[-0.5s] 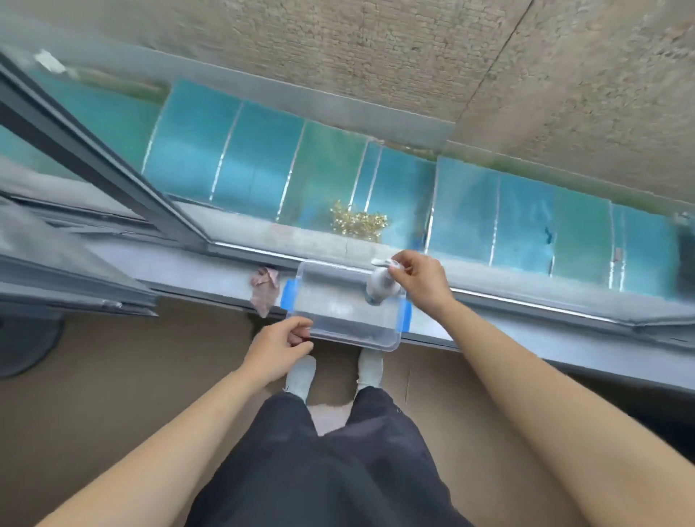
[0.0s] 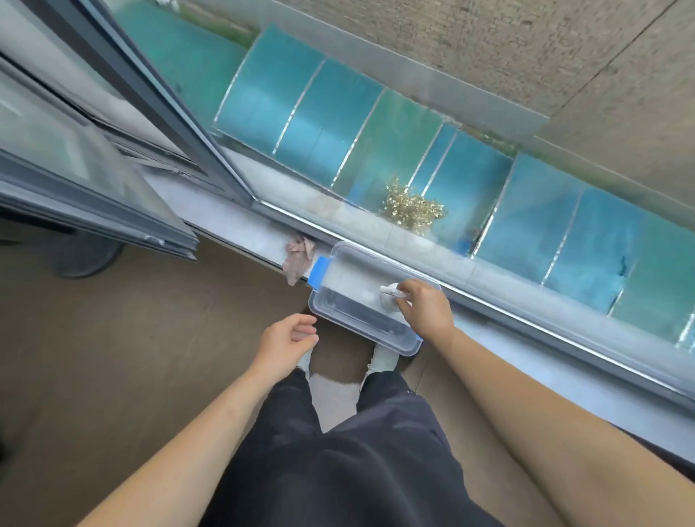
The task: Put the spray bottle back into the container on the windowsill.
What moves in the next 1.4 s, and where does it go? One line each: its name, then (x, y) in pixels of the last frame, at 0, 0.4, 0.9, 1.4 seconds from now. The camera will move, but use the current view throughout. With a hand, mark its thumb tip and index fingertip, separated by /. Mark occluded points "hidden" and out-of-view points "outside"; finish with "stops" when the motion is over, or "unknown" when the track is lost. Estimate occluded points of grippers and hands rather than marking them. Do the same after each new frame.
small pinkish cloth: (298, 259) (298, 259) (302, 248) (291, 284)
left hand: (312, 340)/(314, 326) (292, 294)/(294, 286) (296, 277)/(309, 254) (288, 280)/(288, 276)
right hand: (399, 299)/(400, 294) (398, 317)/(420, 294) (383, 351)/(413, 343) (385, 350)/(409, 341)

